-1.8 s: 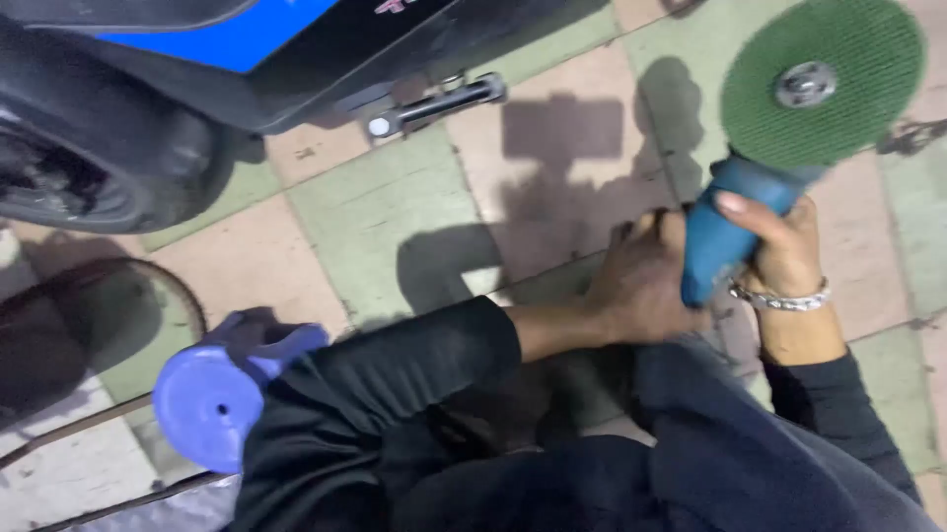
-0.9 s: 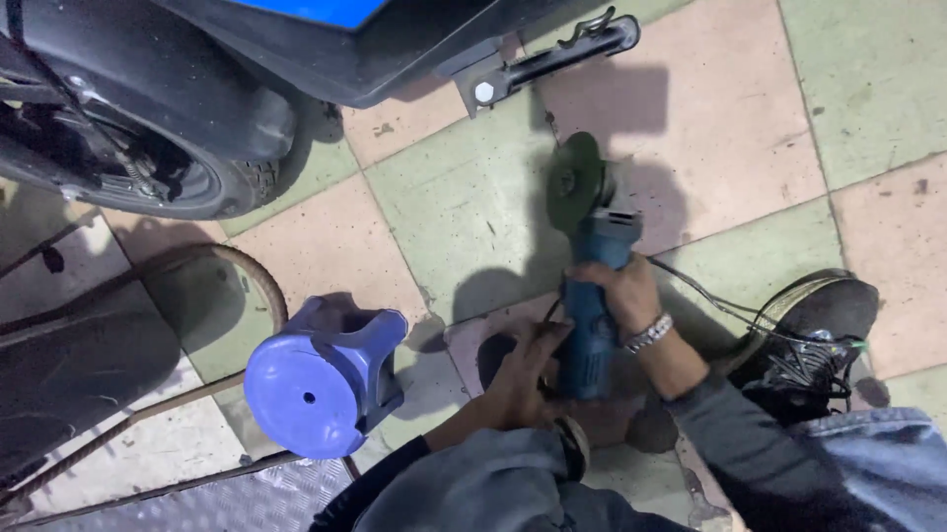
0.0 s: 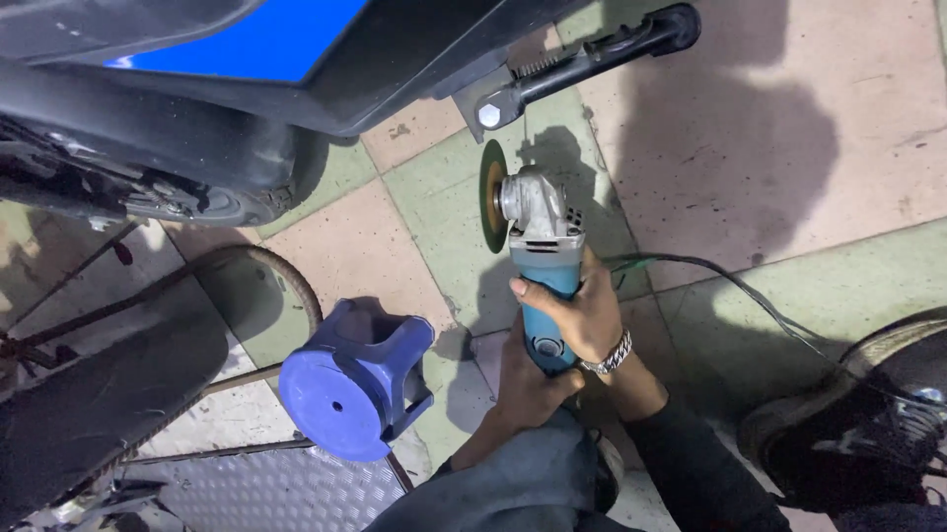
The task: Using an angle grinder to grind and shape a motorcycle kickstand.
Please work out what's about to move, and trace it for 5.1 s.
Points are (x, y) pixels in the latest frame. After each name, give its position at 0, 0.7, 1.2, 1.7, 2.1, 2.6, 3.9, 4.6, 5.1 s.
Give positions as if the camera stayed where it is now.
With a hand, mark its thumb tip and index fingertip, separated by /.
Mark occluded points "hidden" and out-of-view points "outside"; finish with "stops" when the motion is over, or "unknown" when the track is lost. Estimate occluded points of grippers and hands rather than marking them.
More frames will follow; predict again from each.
left hand: (588, 373)/(559, 307) (577, 354)/(554, 293) (578, 359)/(551, 294) (589, 355)/(561, 291) (599, 350)/(572, 287) (602, 349)/(569, 291) (599, 354)/(572, 284) (601, 357)/(558, 281) (599, 357)/(569, 288)

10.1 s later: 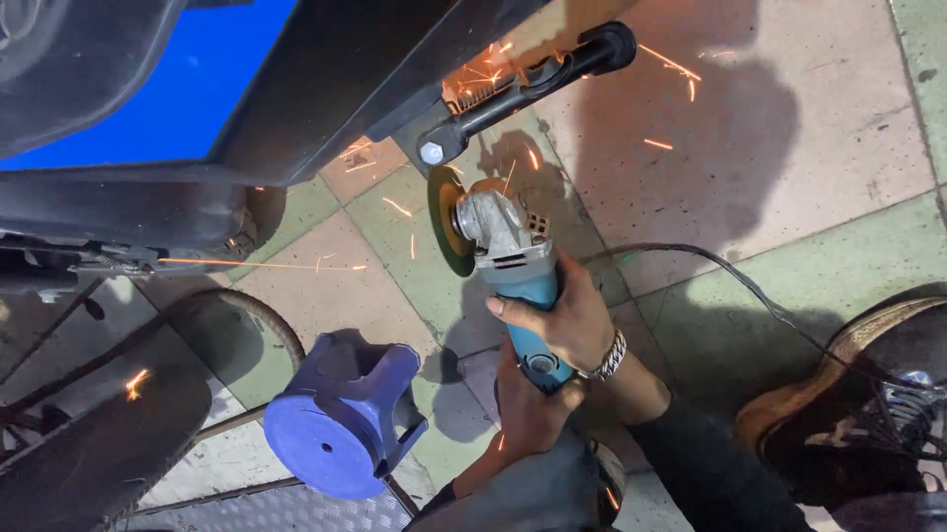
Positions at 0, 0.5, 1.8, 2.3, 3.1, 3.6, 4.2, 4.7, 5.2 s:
teal angle grinder with green disc: (522, 290) (664, 332) (584, 240) (575, 240) (577, 237) (577, 232) (586, 218) stops
left hand: (581, 375)/(546, 314) outside/(574, 483) (608, 261)/(579, 243) (606, 261)/(584, 238) (600, 255)/(574, 228) (602, 249)/(568, 222) (608, 233)/(585, 218) (606, 239)/(576, 219) (600, 235)/(565, 217)
right hand: (494, 308)/(514, 255) (615, 358)/(655, 293) (560, 270)/(569, 224) (540, 266)/(552, 220) (540, 263)/(543, 213) (553, 257)/(549, 213) (563, 245)/(565, 200) (569, 250)/(563, 201) (568, 254)/(555, 198)

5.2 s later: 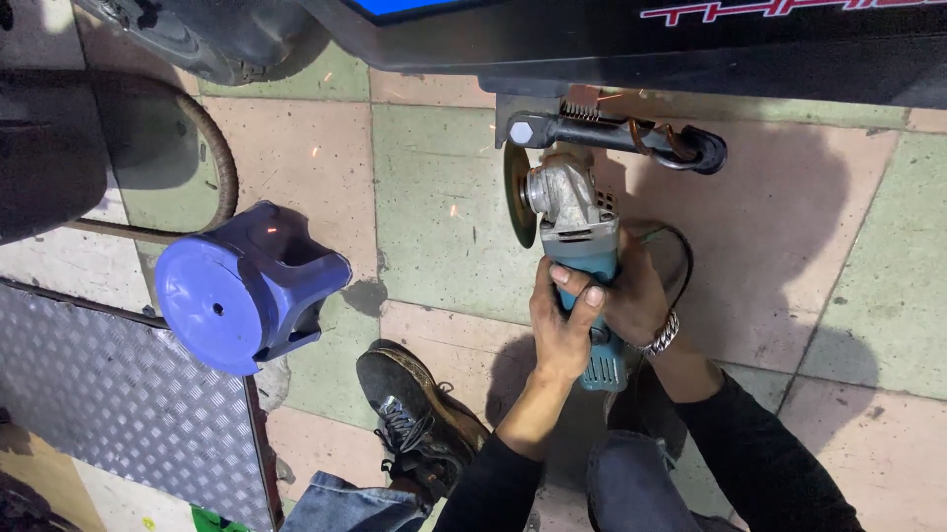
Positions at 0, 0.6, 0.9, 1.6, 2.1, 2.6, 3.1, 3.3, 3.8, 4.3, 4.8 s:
right hand: (554, 277)/(567, 226) (550, 274)/(564, 232) (546, 276)/(559, 234) (540, 274)/(561, 233) (538, 268)/(560, 233) (549, 270)/(564, 234) (545, 275)/(559, 235) (550, 276)/(565, 235) (549, 277)/(560, 239) (543, 274)/(561, 232) (538, 272)/(559, 238)

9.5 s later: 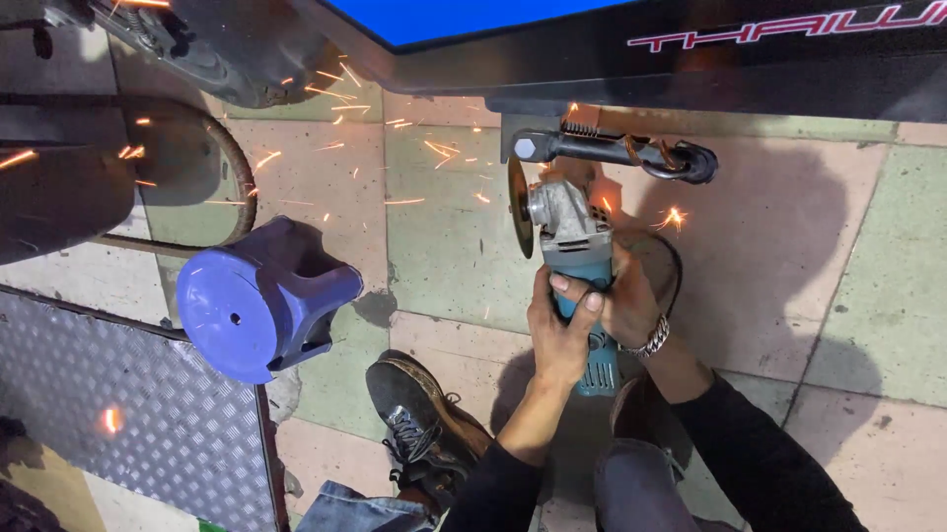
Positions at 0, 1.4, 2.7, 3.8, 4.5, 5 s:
teal angle grinder with green disc: (579, 267) (583, 271) (597, 300) (831, 322) (807, 318) (807, 318)
black motorcycle kickstand: (618, 151) (618, 151) (618, 151) (618, 151) (616, 172) (510, 194)
left hand: (594, 289)/(561, 253) (593, 294)/(566, 253) (614, 326)/(572, 270) (739, 347)/(743, 303) (568, 329)/(567, 328) (361, 215)/(373, 216)
right hand: (547, 278)/(560, 249) (557, 282)/(581, 246) (564, 293)/(582, 263) (853, 397)/(893, 374) (658, 196)/(664, 237) (482, 300)/(485, 273)

